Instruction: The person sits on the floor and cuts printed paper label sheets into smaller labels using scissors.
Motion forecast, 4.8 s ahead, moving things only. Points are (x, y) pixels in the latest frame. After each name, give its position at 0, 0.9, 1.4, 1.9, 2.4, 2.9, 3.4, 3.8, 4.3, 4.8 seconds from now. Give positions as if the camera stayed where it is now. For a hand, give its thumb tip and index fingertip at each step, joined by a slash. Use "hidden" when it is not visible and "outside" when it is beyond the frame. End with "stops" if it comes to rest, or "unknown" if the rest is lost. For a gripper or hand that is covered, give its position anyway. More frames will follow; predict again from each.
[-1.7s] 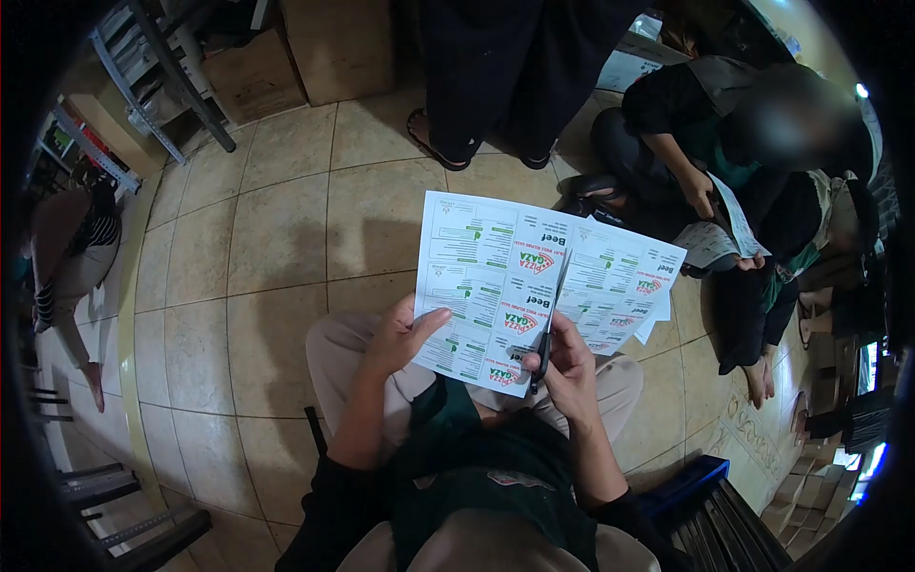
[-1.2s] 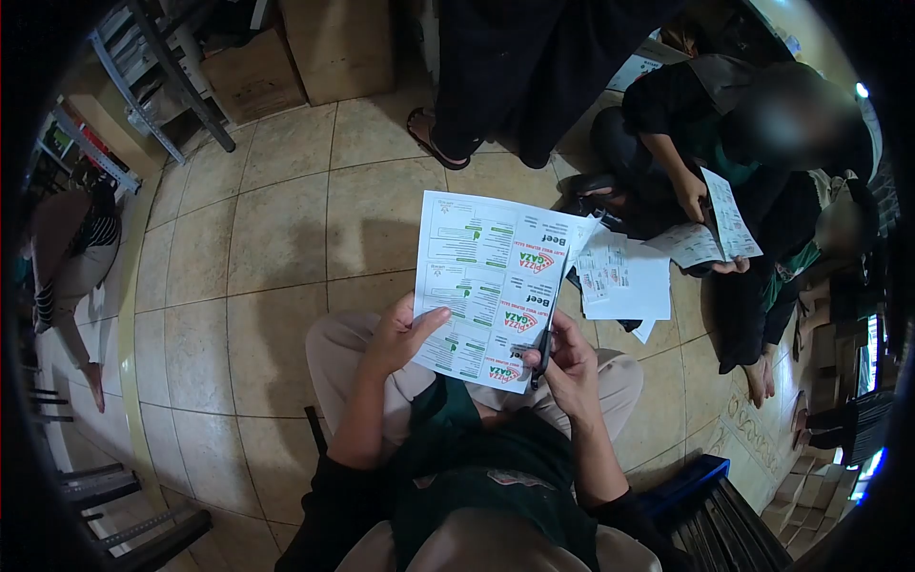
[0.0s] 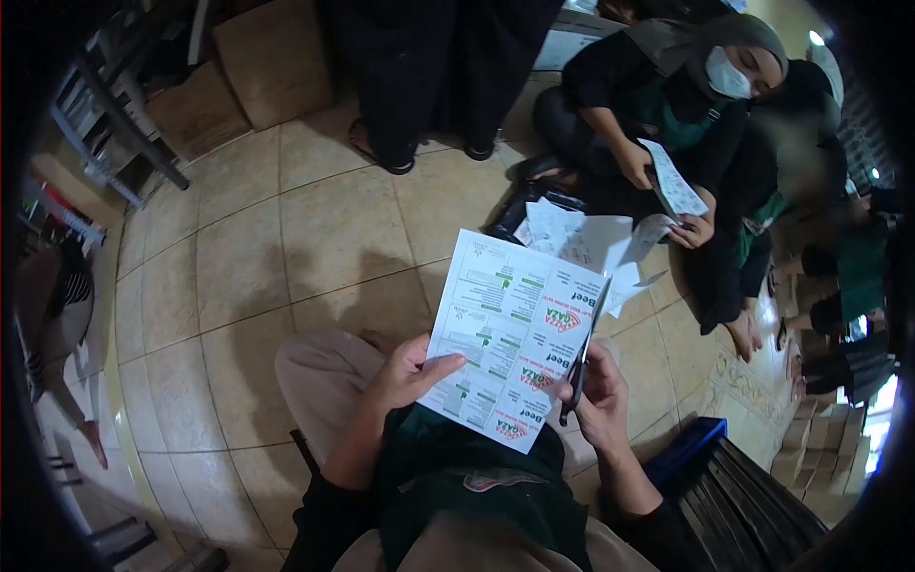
black-handled scissors: (580, 363) (571, 376) (569, 376) (571, 374) (586, 354) (581, 328) (516, 377) (498, 368) stops
printed label sheet: (515, 337) (523, 366) (521, 365) (521, 363) (498, 365) (489, 308) (449, 277) (455, 284) stops
printed label half-sheet: (606, 250) (572, 380) stops
left hand: (459, 363)/(469, 345) (494, 380)/(498, 367) (493, 379)/(498, 366) (488, 376)/(494, 363) (471, 361)/(471, 341) (432, 306)/(436, 298) (387, 285)/(388, 274) (394, 288)/(397, 278) stops
right hand: (557, 390)/(575, 338) (560, 384)/(560, 368) (557, 385)/(558, 368) (565, 382)/(565, 364) (590, 394)/(568, 348) (592, 361)/(563, 318) (514, 413)/(506, 367) (495, 409)/(480, 363) (493, 404)/(481, 361) (490, 401)/(484, 359)

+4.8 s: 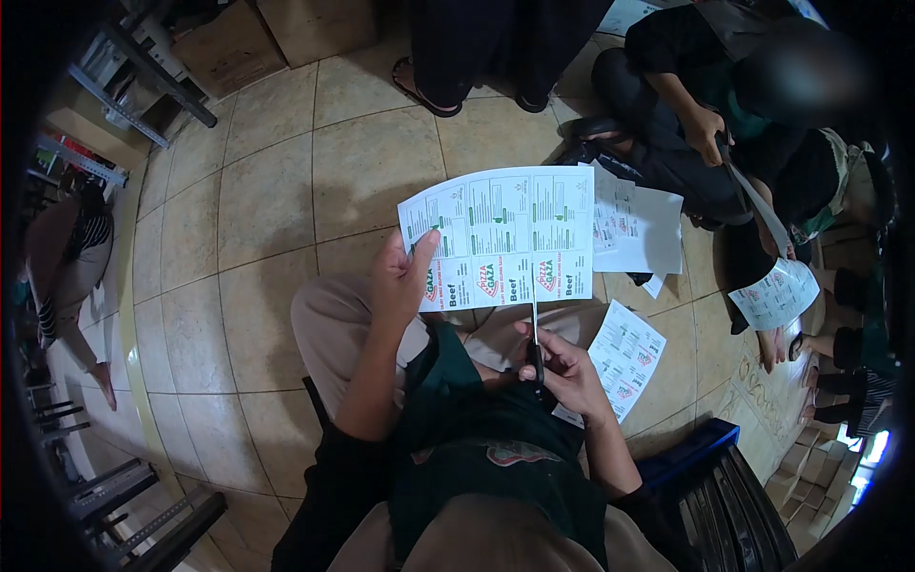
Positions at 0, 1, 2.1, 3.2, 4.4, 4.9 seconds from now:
black-handled scissors: (535, 332) (536, 327) (550, 328) (576, 304) (614, 229) (605, 227)
printed label sheet: (500, 239) (504, 241) (502, 258) (521, 266) (579, 206) (569, 209)
single printed label: hidden (564, 238) (581, 254) (601, 249) hidden hidden
left hand: (433, 235)/(435, 225) (439, 236)/(444, 228) (455, 245)/(461, 235) (492, 251)/(495, 240) (564, 194)/(564, 191) (554, 198)/(553, 193)
right hand: (523, 372)/(523, 324) (523, 363)/(542, 317) (534, 355)/(542, 303) (561, 317)/(563, 279) (609, 226)/(603, 216) (600, 228)/(595, 218)

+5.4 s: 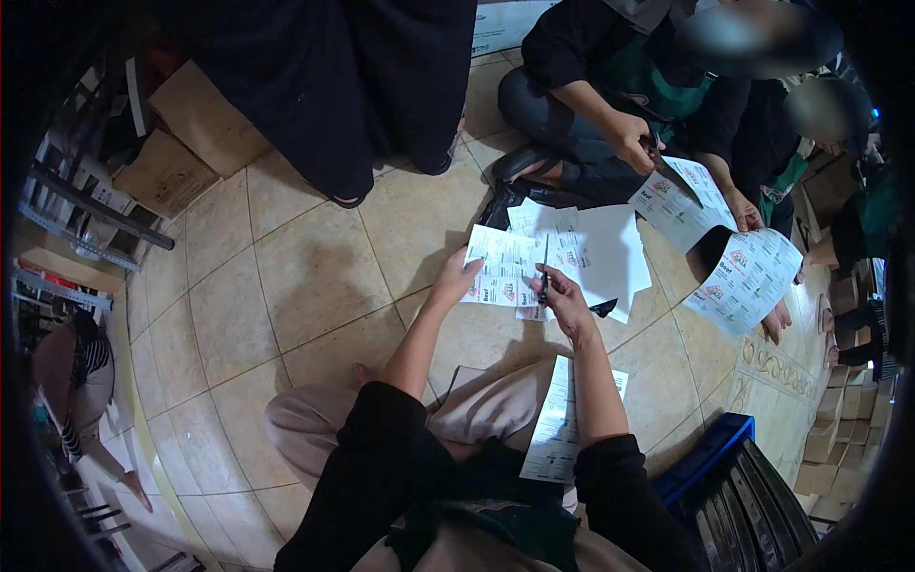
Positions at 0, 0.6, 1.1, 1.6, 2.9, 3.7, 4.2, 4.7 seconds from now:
black-handled scissors: (545, 276) (484, 369) (431, 395) (433, 401) (451, 406) (447, 396) (438, 379) (437, 382)
printed label sheet: (503, 267) (389, 262) (383, 300) (389, 308) (407, 295) (408, 299) (386, 289) (389, 289)
left hand: (480, 260)/(480, 253) (350, 272)/(355, 260) (340, 309)/(347, 297) (349, 315)/(356, 306) (358, 314)/(360, 296) (367, 321)/(362, 295) (361, 319)/(339, 291) (364, 319)/(342, 290)
right hand: (537, 281)/(534, 268) (474, 412)/(464, 359) (434, 455)/(416, 386) (436, 460)/(419, 392) (450, 432)/(431, 388) (443, 429)/(428, 379) (439, 412)/(420, 359) (436, 418)/(418, 364)

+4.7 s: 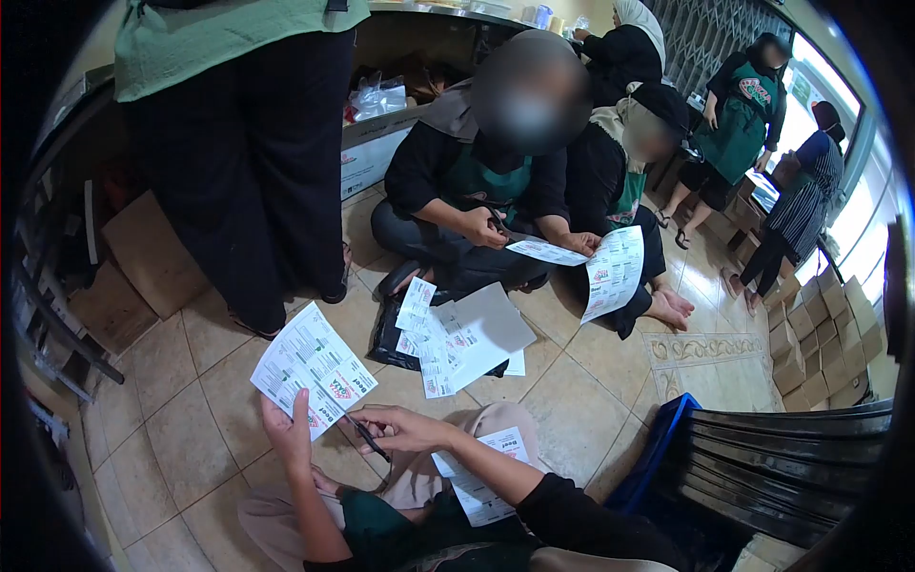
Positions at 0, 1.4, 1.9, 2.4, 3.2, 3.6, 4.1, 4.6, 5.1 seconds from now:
black-handled scissors: (360, 428) (374, 439) (368, 445) (368, 445) (371, 450) (368, 445) stops
printed label sheet: (313, 370) (322, 378) (320, 384) (319, 385) stops
left hand: (300, 393)/(282, 377) (300, 395)/(291, 381) (295, 396)/(291, 387) (309, 403)/(291, 387) (313, 404)/(296, 389) stops
right hand: (366, 453)/(344, 419) (384, 463)/(360, 425) (379, 471)/(355, 436) (378, 471)/(354, 436) (380, 475)/(357, 443) (373, 472)/(356, 449) (371, 469)/(357, 445) (373, 467)/(358, 441) (368, 463)/(354, 437)

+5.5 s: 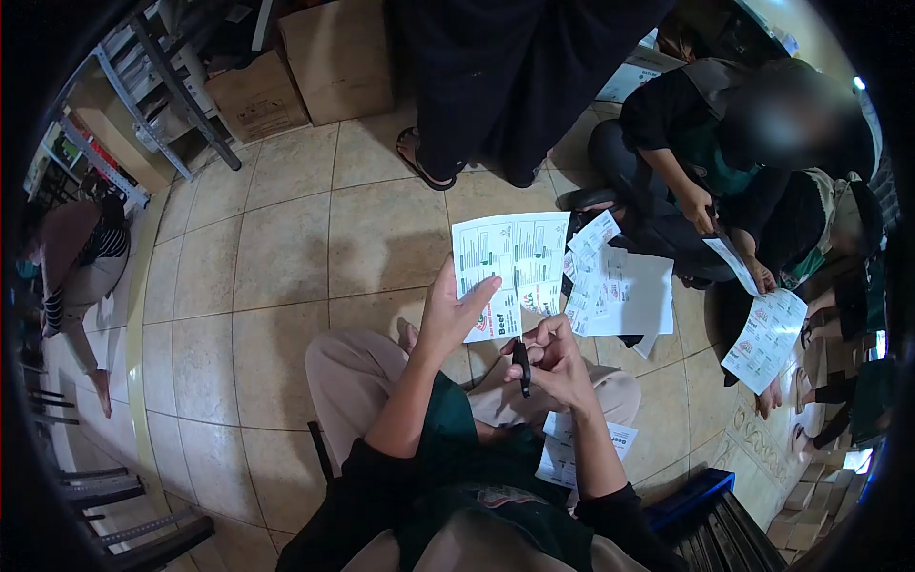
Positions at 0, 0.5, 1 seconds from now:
right hand: (514, 369)/(540, 340) (512, 369)/(549, 338) (512, 374)/(521, 318)

